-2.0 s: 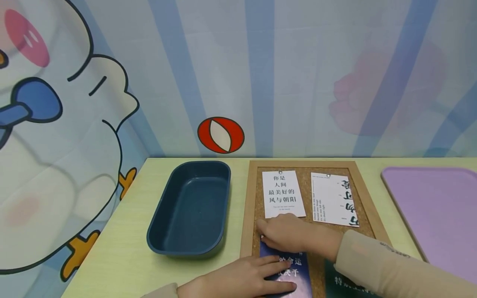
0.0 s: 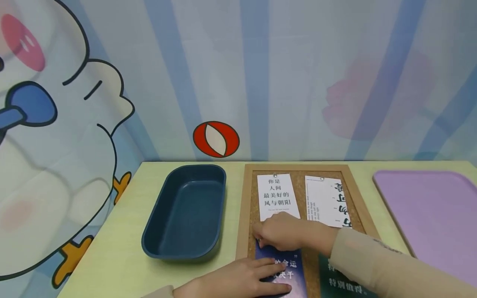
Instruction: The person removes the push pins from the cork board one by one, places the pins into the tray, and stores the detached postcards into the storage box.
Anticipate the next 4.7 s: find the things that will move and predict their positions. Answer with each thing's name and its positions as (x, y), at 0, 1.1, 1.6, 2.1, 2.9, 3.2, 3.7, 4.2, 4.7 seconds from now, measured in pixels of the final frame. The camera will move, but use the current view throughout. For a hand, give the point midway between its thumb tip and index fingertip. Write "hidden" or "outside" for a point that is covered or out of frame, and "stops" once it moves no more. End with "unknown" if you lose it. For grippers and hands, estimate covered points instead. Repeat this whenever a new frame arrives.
silver push pin: hidden (290, 212) (313, 202) (337, 192) (368, 185) (376, 184) (388, 188) (396, 196) (398, 203)
right hand: (259, 235) (285, 211) (305, 202) (327, 191) (355, 183) (364, 182) (375, 186) (380, 193) (385, 199)

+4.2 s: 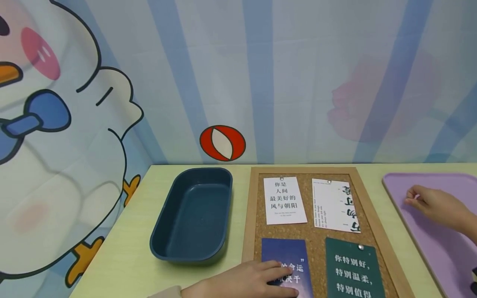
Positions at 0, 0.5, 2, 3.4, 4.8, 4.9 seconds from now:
left hand: (284, 291) (285, 292) (283, 292) (282, 285) (172, 209) (171, 210)
right hand: (390, 197) (395, 203) (400, 200) (376, 201) (317, 233) (314, 237)

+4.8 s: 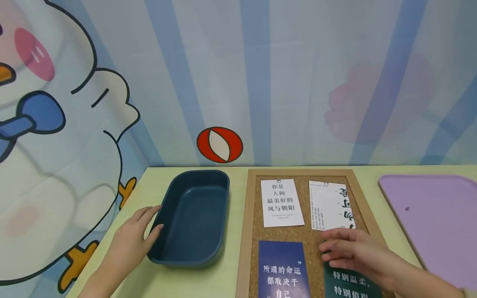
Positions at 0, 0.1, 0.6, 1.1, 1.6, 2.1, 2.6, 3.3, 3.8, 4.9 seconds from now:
dark blue postcard with white text: (283, 278) (283, 278) (283, 278) (283, 278) (275, 277) (275, 277) (275, 274) (276, 273) (277, 272) (285, 264)
right hand: (314, 235) (311, 239) (304, 244) (303, 246) (295, 245) (296, 246) (290, 248) (289, 246) (290, 249) (297, 239)

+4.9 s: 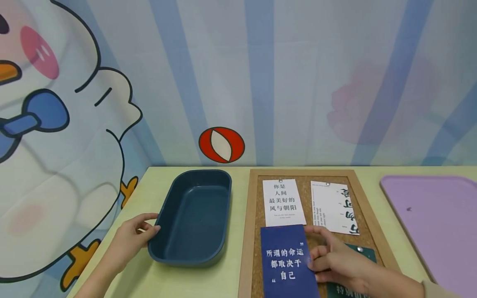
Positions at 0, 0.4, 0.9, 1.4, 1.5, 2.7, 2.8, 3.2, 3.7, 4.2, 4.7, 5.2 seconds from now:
dark blue postcard with white text: (288, 263) (288, 258) (286, 252) (281, 239) (280, 238) (256, 220) (254, 219) (248, 215) (240, 213) (229, 208) (217, 209) (207, 206)
right hand: (299, 238) (299, 234) (298, 227) (294, 216) (293, 215) (273, 201) (271, 201) (265, 196) (258, 194) (247, 190) (236, 191) (226, 187)

